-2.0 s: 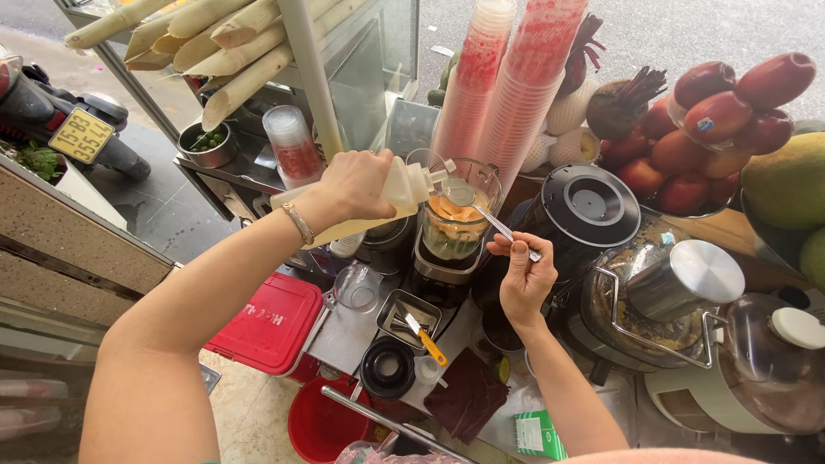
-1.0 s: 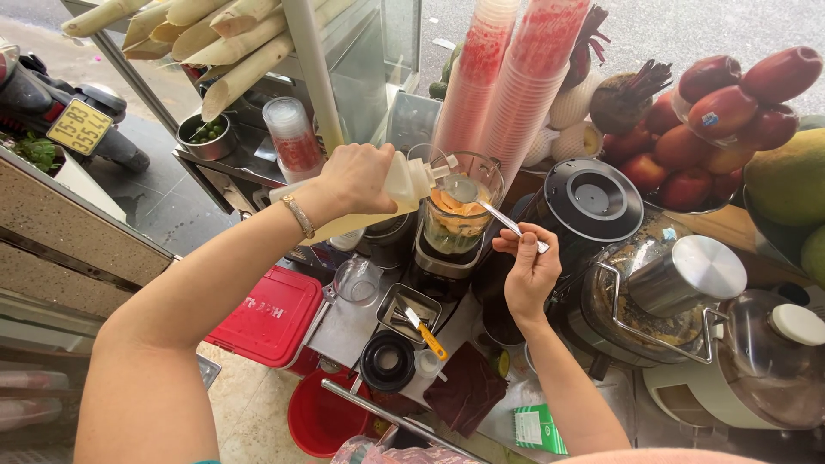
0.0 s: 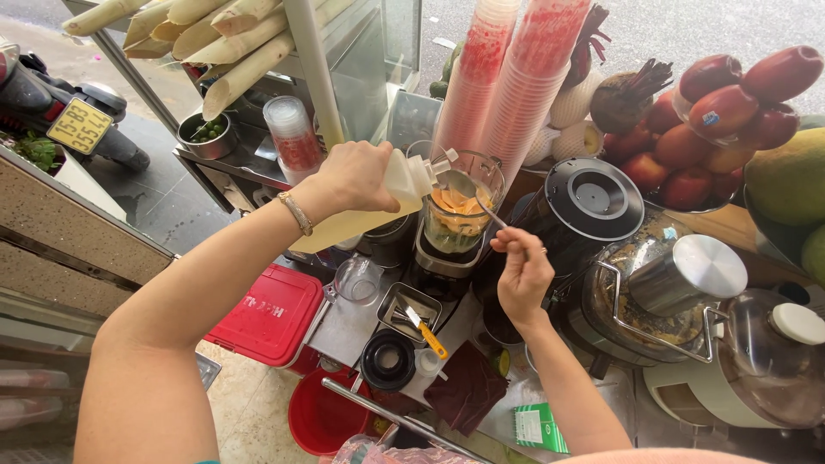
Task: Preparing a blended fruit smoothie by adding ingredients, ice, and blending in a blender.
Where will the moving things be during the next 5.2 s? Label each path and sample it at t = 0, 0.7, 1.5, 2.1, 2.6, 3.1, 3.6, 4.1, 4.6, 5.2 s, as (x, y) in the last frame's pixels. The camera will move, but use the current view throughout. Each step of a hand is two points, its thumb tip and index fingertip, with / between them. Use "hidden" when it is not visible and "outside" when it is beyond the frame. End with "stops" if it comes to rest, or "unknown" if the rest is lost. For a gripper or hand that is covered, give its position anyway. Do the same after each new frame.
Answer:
translucent squeeze bottle of pale yellow syrup: (367, 206) (363, 196) (361, 197) (368, 209) (362, 199) (362, 207) (356, 198) (392, 206) (447, 274) (496, 347)
metal spoon: (489, 211) (491, 213) (488, 215) (485, 214) (488, 213) (475, 219) (483, 212) (493, 210) (580, 237) (568, 318)
left hand: (392, 210)/(377, 166) (385, 203)/(382, 170) (384, 207)/(380, 171) (394, 215)/(384, 168) (384, 208)/(381, 173) (390, 213)/(377, 167) (378, 204)/(376, 174) (411, 215)/(378, 173) (454, 302)/(438, 253) (489, 375)/(487, 321)
right hand: (513, 239)/(508, 232) (525, 234)/(515, 229) (521, 235)/(512, 231) (503, 252)/(501, 244) (523, 232)/(512, 227) (491, 251)/(489, 243) (520, 231)/(508, 226) (509, 237)/(508, 231) (668, 285)/(643, 274) (578, 323)/(580, 317)

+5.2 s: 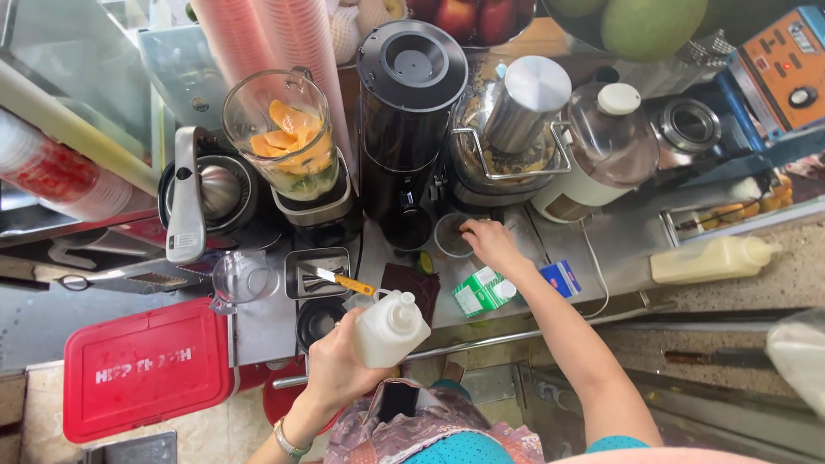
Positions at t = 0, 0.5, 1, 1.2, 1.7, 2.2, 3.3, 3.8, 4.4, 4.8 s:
translucent squeeze bottle of pale yellow syrup: (385, 333) (454, 327) (639, 193) (682, 159) (674, 181) (693, 244) stops
red cooler lid: (147, 367) (147, 367) (147, 367) (147, 367) (147, 367) (147, 367) (238, 270) (290, 184) stops
white plastic ice scoop: hidden hidden hidden hidden hidden hidden hidden (336, 270) (345, 272) (321, 290)
left hand: (399, 357)/(368, 309) (493, 346)/(465, 292) (740, 178)/(711, 111) (758, 154)/(732, 100) (727, 199)/(709, 141) (398, 330)/(368, 299) (226, 319)/(188, 293) (254, 261)/(230, 225) (290, 314)/(243, 284) (290, 315)/(242, 288)
right hand: (466, 235)/(465, 228) (552, 298)/(541, 282) (651, 223)/(692, 228) (655, 229)/(691, 226) (638, 245)/(670, 242) (509, 383)/(514, 367) (331, 371)/(332, 361) (337, 287)/(349, 258) (340, 271)/(347, 262) (321, 278)/(325, 281)

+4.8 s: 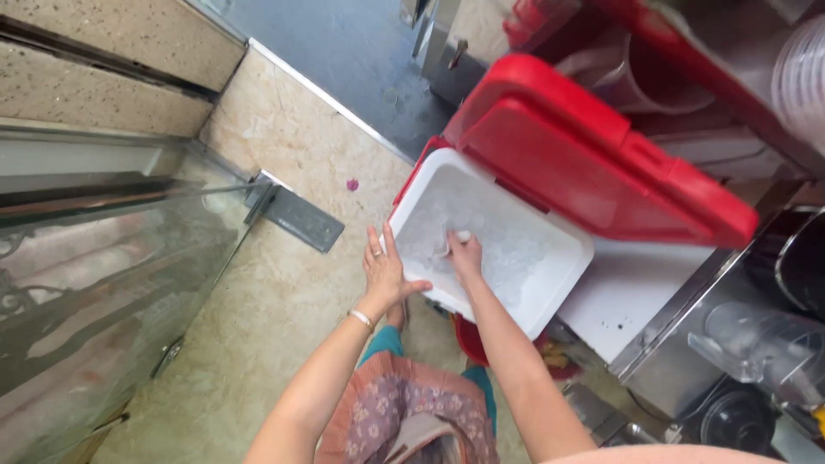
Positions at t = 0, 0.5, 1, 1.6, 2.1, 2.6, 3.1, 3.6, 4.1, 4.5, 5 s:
white plastic ice scoop: (446, 245) (425, 245) (466, 255) (820, 293) outside (611, 251) (521, 246) (506, 240) (464, 222) (481, 221) (504, 212)
left hand: (428, 291)/(378, 226) (425, 291)/(372, 226) (405, 280)/(358, 240) (442, 307)/(406, 262) (408, 273)/(366, 232) (407, 233)/(344, 171) (483, 260)/(440, 189) (489, 263)/(439, 197) (489, 268)/(440, 201) (478, 267)/(429, 201) (432, 240)/(392, 192)
right hand: (453, 232)/(453, 234) (454, 232)/(441, 230) (511, 249)/(490, 242) outside outside (685, 263)/(666, 242) (526, 233)/(526, 233) (526, 234)/(521, 231) (488, 217)/(483, 213) (513, 217)/(502, 216) (555, 215)/(540, 214)

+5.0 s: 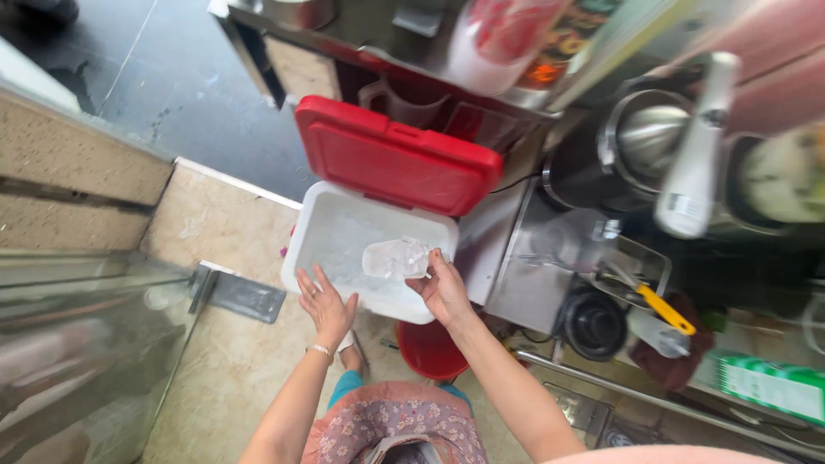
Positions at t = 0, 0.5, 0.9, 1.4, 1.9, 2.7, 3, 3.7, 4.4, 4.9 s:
red cooler lid: (397, 157) (397, 157) (397, 157) (397, 157) (397, 157) (397, 157) (397, 157) (389, 140) (402, 153) (428, 144)
white plastic ice scoop: (397, 259) (550, 145) (733, 53) (564, 202) (440, 234) (375, 240) (400, 230) outside (525, 207) hidden
left hand: (361, 298)/(313, 267) (350, 302)/(309, 271) (344, 295)/(299, 271) (347, 281)/(293, 254) (376, 268)/(322, 228) (381, 271)/(326, 230) (365, 267)/(314, 226) (410, 167)/(391, 114) (393, 191)/(393, 141) (384, 214)/(394, 161)
right hand: (439, 251)/(428, 253) (628, 147)/(596, 136) (813, 35)/(812, 40) (628, 203)/(597, 194) (431, 229)/(436, 228) (400, 231)/(394, 233) (436, 225)/(425, 221) outside (572, 201)/(558, 195) (458, 218)/(454, 212)

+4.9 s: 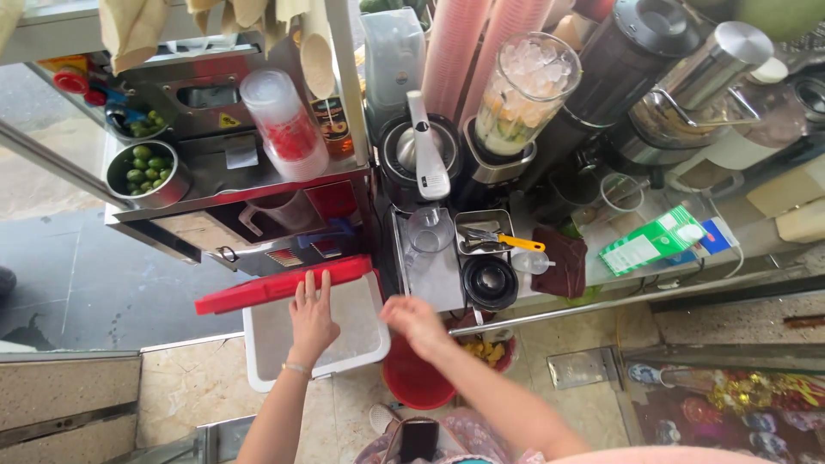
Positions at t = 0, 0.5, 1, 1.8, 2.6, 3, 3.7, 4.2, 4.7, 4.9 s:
red cooler lid: (284, 286) outside stops
small clear measuring cup: (531, 262) (531, 262) (531, 262) (432, 367) (415, 373) (407, 363) (432, 341) (437, 341) stops
dark plastic pitcher: (572, 188) (572, 188) (572, 188) (572, 188) (481, 286) (462, 315) (479, 301) (484, 302) (488, 295) (484, 293)
left hand: (327, 323)/(325, 273) (327, 433)/(307, 393) (415, 394)/(390, 366) (440, 378)/(414, 353) (424, 389)/(401, 363) (419, 376)/(395, 354) (441, 361)/(419, 335) (447, 361)/(424, 335) stops
right hand: (396, 312)/(391, 306) (513, 181)/(519, 175) (433, 281)/(435, 274) (423, 320)/(421, 313) (468, 327)/(477, 301) (472, 346)/(479, 337) (479, 340)/(479, 337) (488, 342)/(488, 340) stops

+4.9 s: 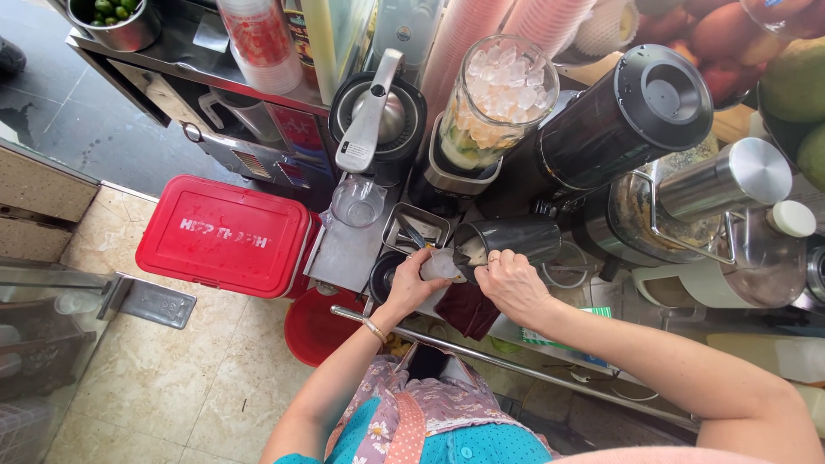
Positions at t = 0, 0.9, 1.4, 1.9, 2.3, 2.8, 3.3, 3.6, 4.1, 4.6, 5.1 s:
small clear measuring cup: (441, 266) (382, 100) (403, 43) (450, 36) (394, 225) (419, 255) (439, 256) (397, 229) (355, 60) (371, 43) (344, 229)
dark plastic pitcher: (504, 242) (473, 268) (480, 274) (482, 276) (485, 237) (480, 219) (497, 229) (476, 224) (452, 217) (454, 220) (436, 227)
left hand: (449, 283)/(437, 252) (395, 130)/(374, 77) (385, 56)/(393, 3) (435, 51)/(445, 2) (403, 244)/(389, 204) (428, 274)/(413, 238) (446, 278)/(434, 240) (403, 249)/(392, 213) (347, 82)/(344, 25) (351, 57)/(357, 17) (355, 239)/(330, 218)
right hand: (498, 281)/(499, 279) (468, 303)/(484, 298) (476, 311)/(492, 305) (479, 310)/(495, 304) (493, 282)/(509, 271) (481, 260)/(481, 257) (502, 267)/(502, 262) (475, 261)/(487, 251) (440, 240)/(451, 239) (441, 246)/(457, 238) (451, 219)/(458, 202)

